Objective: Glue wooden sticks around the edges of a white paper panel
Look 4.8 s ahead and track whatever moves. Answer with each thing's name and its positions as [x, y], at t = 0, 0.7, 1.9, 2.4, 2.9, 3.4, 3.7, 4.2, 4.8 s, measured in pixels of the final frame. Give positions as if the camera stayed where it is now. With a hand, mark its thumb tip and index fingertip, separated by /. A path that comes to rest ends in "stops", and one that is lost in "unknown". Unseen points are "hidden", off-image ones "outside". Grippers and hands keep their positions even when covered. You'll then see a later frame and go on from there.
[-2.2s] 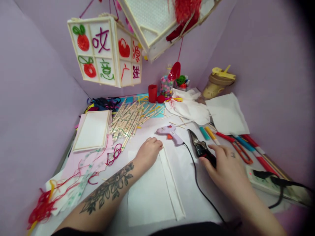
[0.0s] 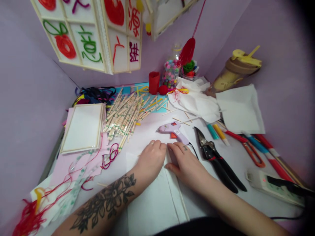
clear printed stick wrapper: hidden hidden hidden hidden hidden [167, 164] [165, 170] [161, 163] [108, 137]
left hand: [162, 151]/[163, 152] [162, 151]/[163, 152] [137, 170]/[133, 151] [106, 154]/[111, 152] [131, 135]/[128, 134] [158, 166]/[156, 170] [158, 174]/[158, 180] [152, 168]/[152, 171] [118, 139]/[115, 128]
right hand: [170, 163]/[166, 146] [169, 162]/[164, 149] [168, 163]/[165, 151] [169, 163]/[165, 150] [169, 163]/[165, 152] [190, 148]/[185, 142] [180, 156]/[176, 157] [202, 142]/[198, 147] [220, 134]/[219, 140]

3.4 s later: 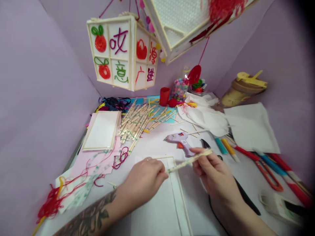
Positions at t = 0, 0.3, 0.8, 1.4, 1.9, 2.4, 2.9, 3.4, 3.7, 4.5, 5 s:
white paper panel: [160, 200] [160, 200] [160, 200] [160, 200] [160, 200] [160, 200] [160, 200] [160, 200] [160, 200] [159, 196] [156, 195]
long wooden stick: [188, 162] [185, 167] [185, 162] [192, 161] [162, 190] [140, 197] [136, 203] [136, 199] [129, 197] [141, 190] [139, 187]
clear printed stick wrapper: [173, 169] [171, 175] [167, 169] [124, 139] hidden hidden hidden hidden hidden hidden hidden
left hand: [165, 170]/[162, 174] [164, 179]/[164, 185] [159, 171]/[159, 176] [132, 141]/[130, 132] [163, 198]/[161, 203] [141, 197]/[136, 213] [135, 195]/[134, 204] [136, 193]/[131, 203] [131, 191]/[127, 204] [142, 179]/[142, 191] [138, 176]/[141, 187]
right hand: [196, 156]/[191, 151] [185, 162]/[183, 164] [207, 151]/[204, 157] [225, 146]/[224, 151] [189, 166]/[183, 162] [174, 179]/[169, 160] [174, 181]/[169, 160] [175, 181]/[170, 158] [175, 180]/[172, 154] [168, 158]/[167, 158] [168, 157]/[168, 157]

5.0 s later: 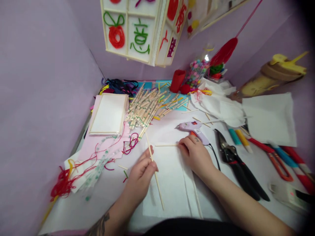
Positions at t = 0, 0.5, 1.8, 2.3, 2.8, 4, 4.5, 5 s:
white paper panel: [170, 180] [170, 184] [170, 171] [167, 168] stops
short wooden stick: [166, 145] [177, 144] [177, 144] [177, 144] [187, 150] [189, 154] [189, 156] [189, 158]
long wooden stick: [155, 172] [135, 146] [130, 152] [130, 155] [130, 157] stops
left hand: [153, 162]/[155, 172] [133, 161]/[128, 166] [131, 176]/[131, 167] [133, 176]/[131, 164] [201, 209]/[202, 203] [204, 210]/[203, 205] [203, 210]/[202, 204] [209, 216]/[209, 196]
right hand: [181, 144]/[179, 144] [202, 177]/[186, 177] [216, 195]/[211, 192] [220, 204]/[211, 197] [203, 174]/[201, 171] [200, 169]/[198, 172] [200, 169]/[197, 169] [200, 170]/[196, 169]

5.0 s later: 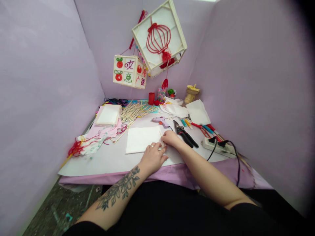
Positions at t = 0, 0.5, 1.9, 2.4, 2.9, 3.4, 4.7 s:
lilac hot glue gun: [160, 121] [160, 121] [161, 120] [159, 116] [154, 110] [153, 107] [135, 123]
left hand: [167, 157]/[167, 147] [166, 156]/[167, 147] [160, 155]/[158, 158] [132, 127]/[129, 130] [132, 136]/[135, 129] [137, 143]/[140, 132] [130, 139]/[130, 128]
right hand: [164, 139]/[163, 141] [163, 138]/[162, 138] [165, 121]/[167, 121] [160, 121]/[166, 123] [157, 119]/[158, 116] [154, 117]/[155, 118] [136, 131]/[139, 133]

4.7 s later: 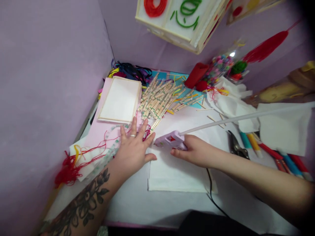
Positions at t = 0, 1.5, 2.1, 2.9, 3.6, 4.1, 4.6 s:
lilac hot glue gun: [172, 140] [173, 142] [179, 142] [193, 144] [209, 146] [220, 147] [229, 149]
right hand: [171, 152]/[171, 148] [172, 152]/[171, 148] [178, 153]/[177, 150] [191, 153]/[195, 156] [206, 155]/[206, 158] [215, 156]/[220, 162] [222, 157]/[230, 164]

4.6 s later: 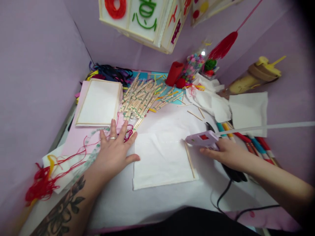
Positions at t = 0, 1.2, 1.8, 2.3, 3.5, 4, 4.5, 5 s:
lilac hot glue gun: [204, 140] [218, 137] [187, 110] [176, 109] [180, 111] stops
long wooden stick: hidden hidden hidden hidden [164, 120] [179, 128] [165, 144] [165, 141]
magenta yarn piece: [128, 132] [128, 132] [128, 132] [127, 136] [125, 144] [103, 149] [94, 139] [94, 139]
left hand: [137, 154]/[136, 134] [136, 154]/[136, 134] [130, 143]/[129, 140] [121, 146]/[120, 148] [111, 135]/[113, 127] [98, 136]/[99, 133] [139, 148]/[140, 147] [139, 143]/[137, 148]
right hand: [200, 148]/[208, 153] [212, 146]/[216, 147] [189, 108]/[188, 116] [180, 112]/[182, 110] [185, 144]/[179, 141] [200, 137]/[194, 135] [192, 141]/[183, 139] [197, 136]/[192, 134]

